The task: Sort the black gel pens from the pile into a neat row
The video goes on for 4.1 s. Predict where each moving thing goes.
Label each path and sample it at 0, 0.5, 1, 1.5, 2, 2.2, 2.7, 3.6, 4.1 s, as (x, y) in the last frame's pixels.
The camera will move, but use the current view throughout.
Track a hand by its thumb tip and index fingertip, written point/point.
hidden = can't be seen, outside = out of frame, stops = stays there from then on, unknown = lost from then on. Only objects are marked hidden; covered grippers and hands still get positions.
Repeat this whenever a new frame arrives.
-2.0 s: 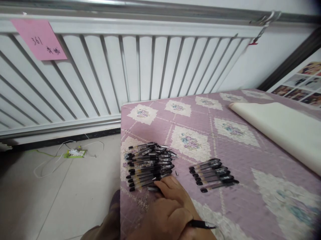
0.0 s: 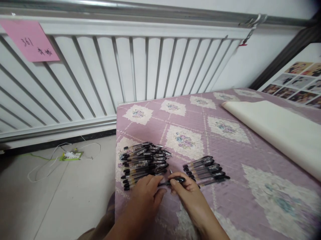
black gel pen: (165, 183) (169, 182) (170, 182) (175, 183) (216, 187) (230, 192) (215, 190) (219, 191) (218, 188)
clear and black pen cap: (178, 180) (184, 175) (185, 176) (191, 175) (235, 180) (252, 187) (234, 187) hidden hidden
left hand: (160, 188)/(164, 179) (161, 188)/(164, 194) (159, 186)/(163, 192) (165, 188)/(168, 193) (172, 196)/(175, 191) (173, 196)/(176, 192) (175, 199)/(177, 196) stops
right hand: (170, 178)/(168, 177) (179, 173)/(176, 174) (179, 174)/(174, 174) (182, 174)/(176, 175) (222, 175)/(230, 167) (234, 180)/(242, 173) (228, 184)/(228, 178) (196, 195)/(206, 172) (196, 189)/(204, 170)

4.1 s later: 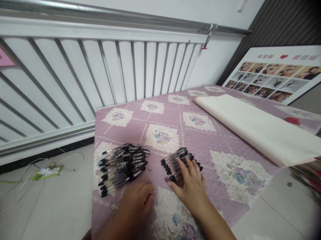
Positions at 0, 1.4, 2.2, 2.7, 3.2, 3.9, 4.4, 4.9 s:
black gel pen: (186, 173) (179, 171) stops
black gel pen: (118, 185) (117, 185) (125, 192) (126, 193) (124, 187) (125, 186) (126, 186) (127, 189)
silver pen tip cone: (149, 169) hidden (149, 169) (149, 169) (148, 171) (144, 179) (144, 181) (145, 182)
left hand: (151, 194)/(154, 191) (124, 189)/(127, 188) (132, 191)/(135, 190) (134, 190)/(137, 189) (132, 184)/(137, 184) (133, 185)/(138, 184) stops
right hand: (171, 179)/(177, 160) (148, 168)/(146, 169) (150, 169)/(147, 166) (148, 171)/(148, 170) (146, 172)/(148, 174) (142, 178)/(144, 178) (142, 181)/(141, 180) (143, 183)/(140, 183)

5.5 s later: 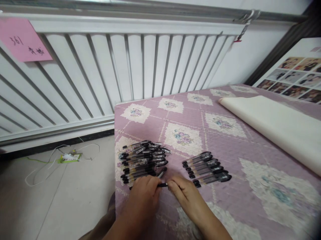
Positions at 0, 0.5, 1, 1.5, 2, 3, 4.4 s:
black gel pen: (150, 187) (149, 186) (150, 187) (149, 187) (144, 184) (146, 184) (168, 188)
silver pen tip cone: (168, 185) (167, 184) (167, 184) (166, 185) (161, 179) (162, 178) hidden
clear and black pen cap: (162, 173) (162, 173) (162, 173) (162, 173) (162, 173) (171, 180) (187, 186)
left hand: (156, 187)/(162, 185) (155, 188)/(161, 185) (155, 188)/(161, 186) (155, 188)/(161, 185) (151, 183)/(156, 180) (152, 182)/(159, 178) (160, 192)/(164, 182)
right hand: (167, 180)/(167, 188) (166, 182)/(164, 183) (166, 184)/(164, 184) (165, 182)/(164, 184) (166, 175)/(164, 180) (169, 181)/(165, 178) (176, 184)/(174, 185)

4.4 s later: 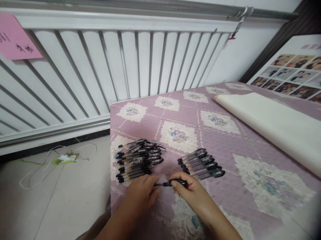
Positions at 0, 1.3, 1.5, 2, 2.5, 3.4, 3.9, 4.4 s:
black gel pen: (163, 185) (167, 189) (177, 194) (215, 188) (212, 182) (211, 185) (214, 184) (214, 184)
clear and black pen cap: (180, 183) (182, 186) (193, 188) (238, 188) (232, 178) (227, 180) stops
left hand: (156, 189)/(160, 180) (162, 193)/(166, 191) (171, 203)/(174, 193) (172, 202)/(174, 196) (171, 203)/(174, 198) (171, 201)/(174, 199) (146, 175)/(149, 169) (133, 171)/(137, 170)
right hand: (170, 181)/(168, 182) (172, 184)/(172, 182) (184, 183)/(185, 183) (227, 180)/(225, 176) (227, 177)/(225, 171) (225, 184)/(226, 174) (191, 179)/(188, 176) (148, 181)/(145, 179)

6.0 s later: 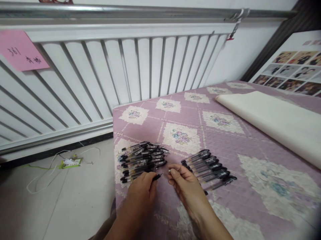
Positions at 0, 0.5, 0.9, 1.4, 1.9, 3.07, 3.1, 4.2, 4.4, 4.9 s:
silver pen tip cone: (170, 171) (165, 172) (162, 175) (161, 177) (163, 178) hidden hidden hidden (163, 180) (164, 180)
right hand: (170, 168)/(169, 167) (166, 170)/(165, 168) (163, 173)/(162, 170) (162, 176)/(159, 173) (162, 180)/(159, 177) (162, 177)/(163, 185) (162, 177)/(164, 186) (162, 178)/(162, 185) (162, 179)/(161, 178) (164, 180)/(162, 180)

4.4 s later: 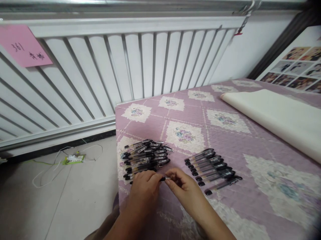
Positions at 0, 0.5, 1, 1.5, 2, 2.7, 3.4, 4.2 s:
black gel pen: (149, 181) (150, 181) (150, 181) (159, 178) (158, 182) (139, 173) (143, 177) (149, 179)
silver pen tip cone: (168, 179) (168, 179) (167, 179) hidden hidden hidden (160, 168) (166, 173)
clear and black pen cap: hidden hidden (164, 162) (164, 162) (164, 162) (162, 165) (166, 174) (180, 172)
left hand: (157, 180)/(163, 177) (156, 180)/(163, 177) (157, 180)/(162, 175) (156, 180)/(160, 180) (160, 184)/(163, 176) (145, 171)/(149, 167) (152, 174)/(155, 170) (156, 178)/(161, 175)
right hand: (166, 177)/(164, 177) (167, 178)/(165, 178) (167, 178)/(165, 179) (174, 172)/(174, 178) (172, 174)/(171, 179) (166, 172)/(161, 160) (170, 177)/(165, 174) (179, 172)/(176, 168)

